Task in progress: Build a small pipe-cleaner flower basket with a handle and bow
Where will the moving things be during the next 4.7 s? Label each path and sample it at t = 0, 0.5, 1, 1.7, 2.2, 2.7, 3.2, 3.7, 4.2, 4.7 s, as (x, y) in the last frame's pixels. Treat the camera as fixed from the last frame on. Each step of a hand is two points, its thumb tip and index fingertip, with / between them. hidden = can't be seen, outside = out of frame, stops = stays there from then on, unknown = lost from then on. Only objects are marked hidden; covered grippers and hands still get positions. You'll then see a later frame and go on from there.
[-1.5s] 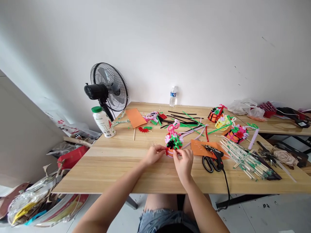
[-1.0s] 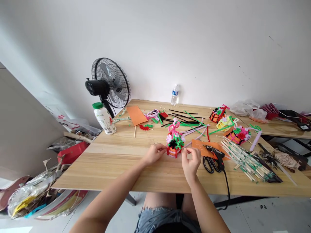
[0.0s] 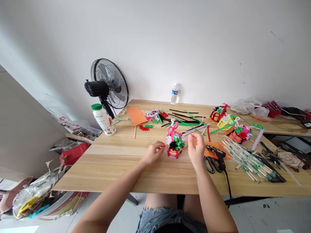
left hand: (164, 148)/(167, 148) (166, 151)/(170, 143) (169, 151)/(171, 149) (171, 152)/(170, 150) (175, 155)/(169, 148) (175, 155)/(169, 149) (174, 152)/(168, 147) (167, 142)/(166, 141) (169, 137)/(169, 138) (167, 134)/(165, 137)
right hand: (188, 135)/(187, 137) (181, 151)/(181, 150) (177, 157)/(179, 160) (178, 156)/(177, 159) (178, 157)/(178, 162) (179, 157)/(180, 162) (174, 162)/(175, 168) (187, 160)/(188, 168) (181, 141)/(183, 135) (181, 130)/(178, 130)

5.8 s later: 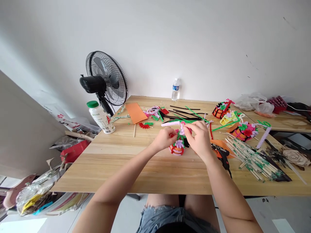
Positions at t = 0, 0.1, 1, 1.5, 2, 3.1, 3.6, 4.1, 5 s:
left hand: (179, 136)/(177, 138) (179, 131)/(175, 135) (181, 137)/(178, 138) (170, 131)/(169, 133) (176, 135)/(175, 134) (161, 136)/(158, 139) (168, 145)/(164, 146) (176, 150)/(173, 152) (155, 135)/(152, 141)
right hand: (185, 127)/(183, 127) (186, 127)/(183, 128) (186, 126)/(182, 127) (185, 126)/(183, 128) (186, 126)/(183, 128) (204, 136)/(197, 136) (188, 152)/(186, 151) (184, 152)/(182, 152) (183, 151)/(182, 153)

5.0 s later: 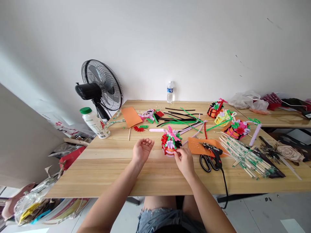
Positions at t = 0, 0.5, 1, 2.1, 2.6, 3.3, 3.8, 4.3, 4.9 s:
pipe-cleaner flower basket with pink bow: (171, 143) (171, 143) (171, 143) (171, 144) (171, 144) (169, 152) (170, 152) (169, 155) (169, 155)
left hand: (147, 137)/(144, 143) (165, 150)/(162, 150) (127, 132)/(125, 138) (125, 135)/(128, 137) (152, 145)/(151, 140) (160, 142)/(165, 143) (164, 158)/(165, 148) (157, 149)/(159, 145) (159, 151)/(161, 152)
right hand: (176, 152)/(175, 153) (175, 151)/(175, 153) (175, 151)/(174, 154) (186, 148)/(183, 149) (177, 153)/(178, 137) (182, 157)/(180, 151) (174, 161)/(173, 147) (184, 155)/(181, 156) (182, 151)/(180, 149)

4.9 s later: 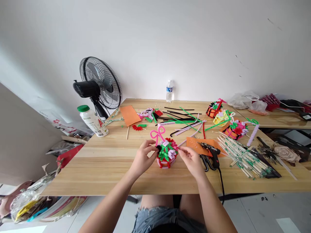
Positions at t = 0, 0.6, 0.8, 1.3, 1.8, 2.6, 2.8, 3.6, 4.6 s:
left hand: (157, 150)/(159, 151) (157, 150)/(158, 152) (153, 149)/(155, 152) (138, 158)/(141, 153) (132, 153)/(110, 143) (130, 154)/(112, 143) (125, 156)/(106, 147) (128, 153)/(115, 142) (158, 154)/(159, 142)
right hand: (180, 150)/(178, 148) (194, 144)/(192, 149) (222, 151)/(217, 160) (228, 164)/(231, 158) (200, 159)/(213, 150) (208, 161)/(217, 150) (219, 162)/(230, 151) (222, 161)/(234, 147) (172, 143)/(172, 148)

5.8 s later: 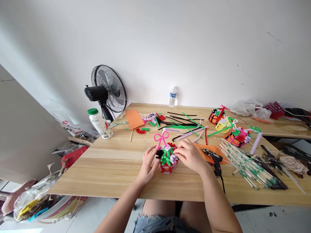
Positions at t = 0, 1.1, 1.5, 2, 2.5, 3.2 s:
left hand: (158, 160)/(159, 147) (154, 158)/(156, 148) (153, 158)/(156, 148) (150, 157)/(154, 148) (149, 156)/(153, 148) (158, 166)/(163, 161)
right hand: (175, 152)/(174, 155) (184, 160)/(181, 159) (177, 167)/(178, 172) (210, 187)/(207, 186) unknown

